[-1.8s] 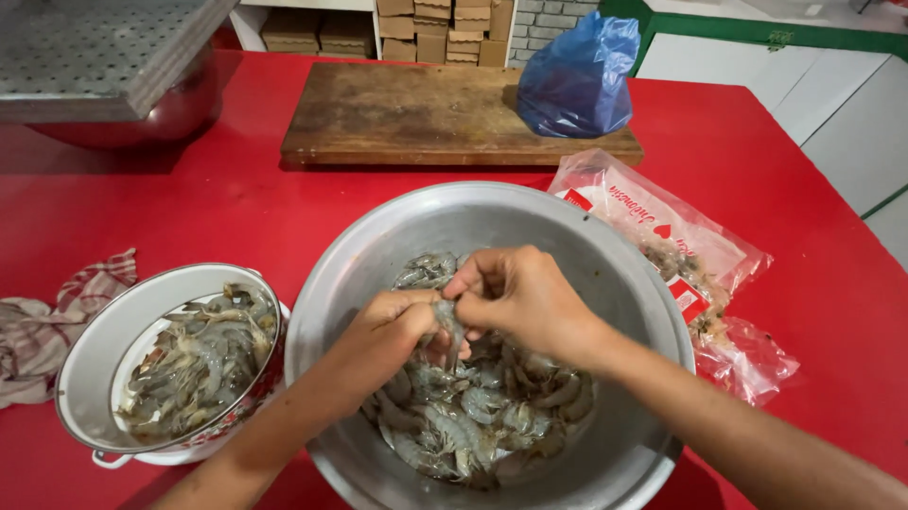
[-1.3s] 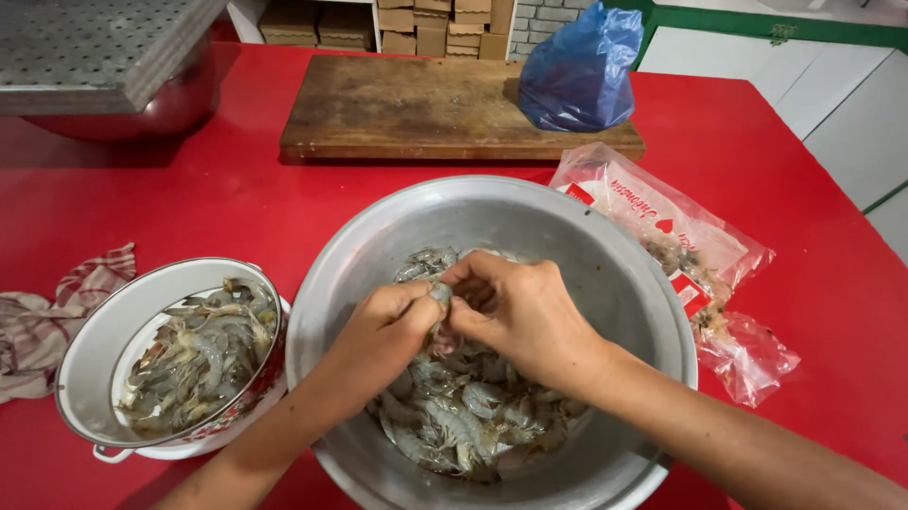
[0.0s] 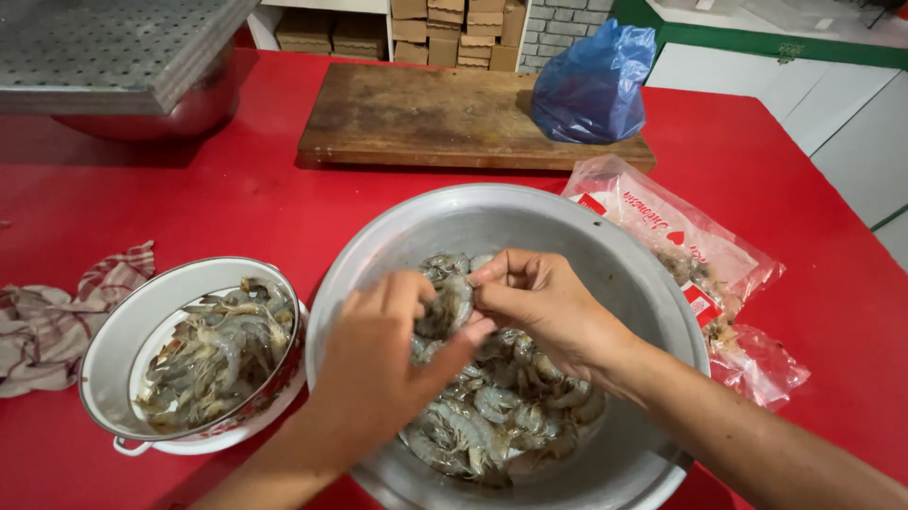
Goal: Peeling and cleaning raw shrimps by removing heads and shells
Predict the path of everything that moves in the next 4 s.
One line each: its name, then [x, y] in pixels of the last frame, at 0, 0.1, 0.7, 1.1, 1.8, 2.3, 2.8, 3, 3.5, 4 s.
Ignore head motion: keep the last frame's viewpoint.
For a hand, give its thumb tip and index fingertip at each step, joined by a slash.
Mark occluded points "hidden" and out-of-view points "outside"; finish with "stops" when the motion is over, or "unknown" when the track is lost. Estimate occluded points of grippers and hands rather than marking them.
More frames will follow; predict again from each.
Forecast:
raw grey shrimp: [455, 299] [452, 299] [452, 290] [453, 295] [434, 287] [423, 283] [416, 306] [413, 304] [185, 296] hidden
left hand: [471, 336]/[434, 306] [486, 344]/[439, 329] [432, 312]/[436, 323] [439, 313]/[433, 327] [413, 286]/[428, 316] [444, 323]/[421, 289] [444, 329]/[439, 303] [441, 326]/[434, 298] [218, 304]/[209, 284] [193, 371]/[208, 342]
right hand: [471, 294]/[472, 287] [468, 303]/[467, 287] [465, 314]/[466, 302] [466, 315]/[469, 308] [469, 278]/[448, 283] [451, 313]/[458, 304] [448, 318]/[452, 313] [448, 316]/[450, 315] [496, 294]/[477, 299] [599, 297]/[573, 302]

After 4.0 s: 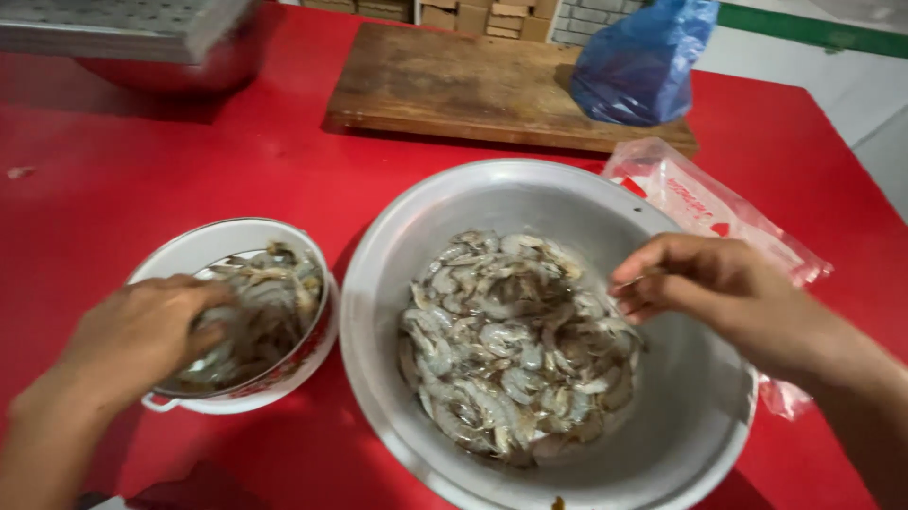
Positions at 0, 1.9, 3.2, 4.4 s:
left hand: [220, 331]/[235, 303] [448, 333]/[434, 349] [484, 320]/[469, 320] [486, 302]/[486, 330]
right hand: [645, 284]/[615, 288] [809, 264]/[793, 232] [499, 317]/[498, 289] [515, 294]/[502, 280]

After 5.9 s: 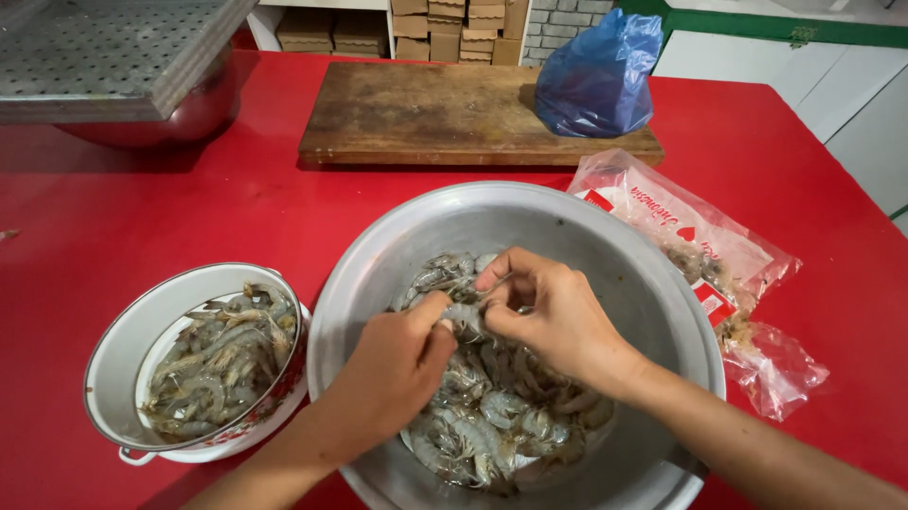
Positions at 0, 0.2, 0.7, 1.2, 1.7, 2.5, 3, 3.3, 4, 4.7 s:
raw grey shrimp: [463, 317] [466, 323] [452, 317] [442, 318] [441, 321] [448, 315] [446, 309] [445, 309] [433, 303] [443, 318]
left hand: [447, 327]/[451, 339] [442, 330]/[444, 342] [432, 317]/[431, 341] [464, 337]/[452, 322] [458, 338]/[451, 321] [461, 333]/[457, 312] [466, 329]/[457, 312] [457, 331]/[454, 309] [450, 319]/[449, 294] [458, 345]/[452, 319]
right hand: [498, 314]/[485, 295] [497, 299]/[490, 295] [476, 325]/[468, 313] [480, 318]/[472, 318] [479, 324]/[468, 320] [486, 331]/[480, 315] [486, 318]/[480, 309] [485, 338]/[481, 320] [485, 334]/[483, 319] [475, 324]/[469, 317]

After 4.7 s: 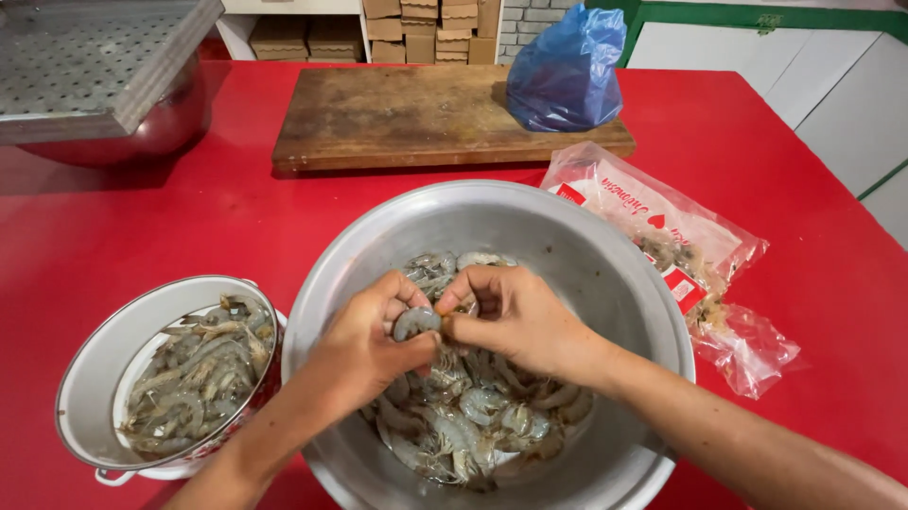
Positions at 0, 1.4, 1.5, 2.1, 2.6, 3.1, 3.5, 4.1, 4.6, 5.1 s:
raw grey shrimp: [417, 320] [452, 339] [455, 339] [455, 328] [437, 317] [430, 306] [431, 303] [433, 303] [435, 303] [435, 292]
left hand: [433, 346]/[426, 321] [443, 343]/[449, 332] [445, 341]/[451, 335] [446, 335]/[457, 337] [428, 330]/[443, 337] [437, 325]/[445, 338] [435, 307]/[450, 309] [435, 309]/[453, 297] [413, 309]/[430, 286] [438, 312]/[425, 313]
right hand: [449, 324]/[443, 318] [767, 310]/[744, 294] [738, 299]/[721, 286] [764, 258]/[778, 240] [469, 321]/[462, 300] [454, 316]/[454, 308] [445, 308]/[447, 297] [454, 303]/[447, 295] [463, 303]/[449, 290] [461, 299]/[452, 284]

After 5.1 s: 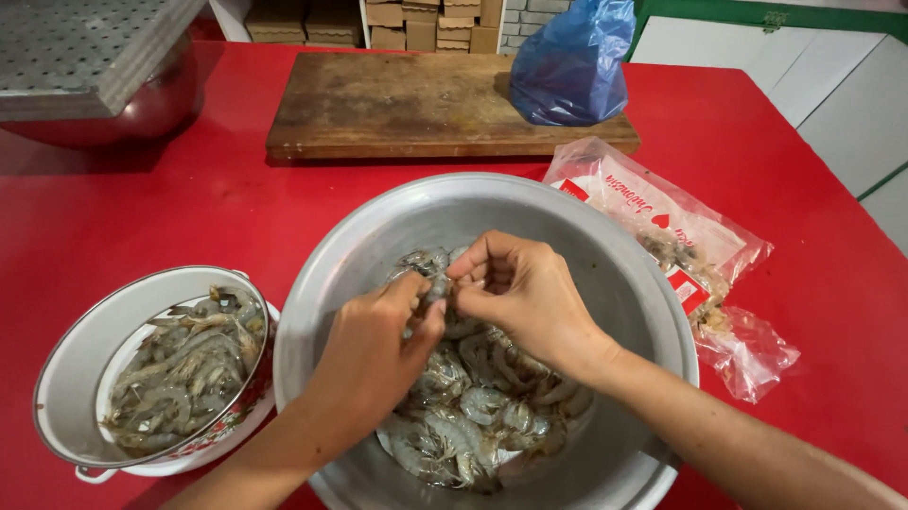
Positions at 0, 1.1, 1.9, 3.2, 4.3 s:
raw grey shrimp: [437, 289] [436, 286] [437, 298] [447, 290] [437, 341]
left hand: [439, 310]/[426, 310] [428, 301]/[450, 311] [431, 316]/[414, 338] [441, 289]/[435, 339] [425, 332]/[390, 369]
right hand: [464, 297]/[455, 281] [436, 295]/[433, 288] [458, 313]/[457, 299] [454, 292]/[460, 305] [449, 313]/[443, 323]

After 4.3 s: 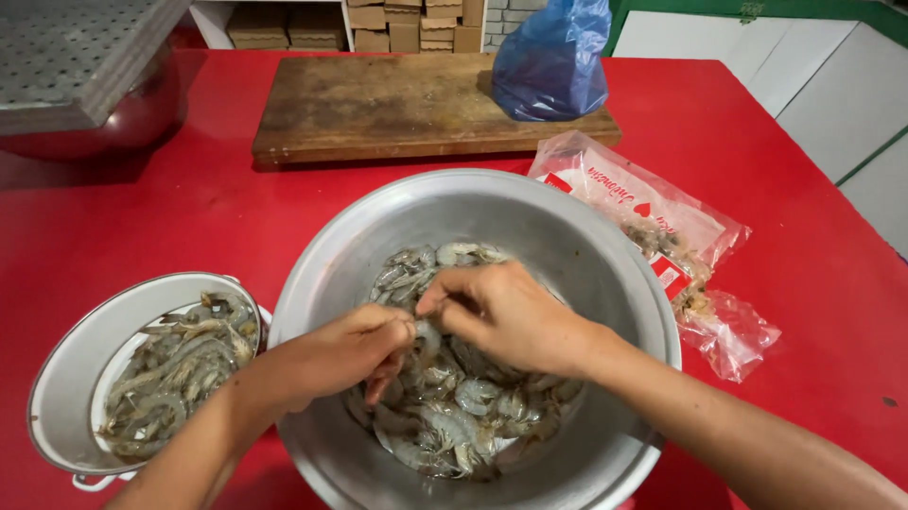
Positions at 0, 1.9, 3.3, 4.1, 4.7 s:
left hand: [414, 327]/[381, 365] [157, 325]/[176, 355] [257, 328]/[264, 316] [427, 345]/[418, 348] [435, 360]/[425, 366]
right hand: [436, 308]/[431, 318] [760, 231]/[717, 250] [527, 336]/[506, 331] [509, 320]/[496, 294] [558, 328]/[567, 339]

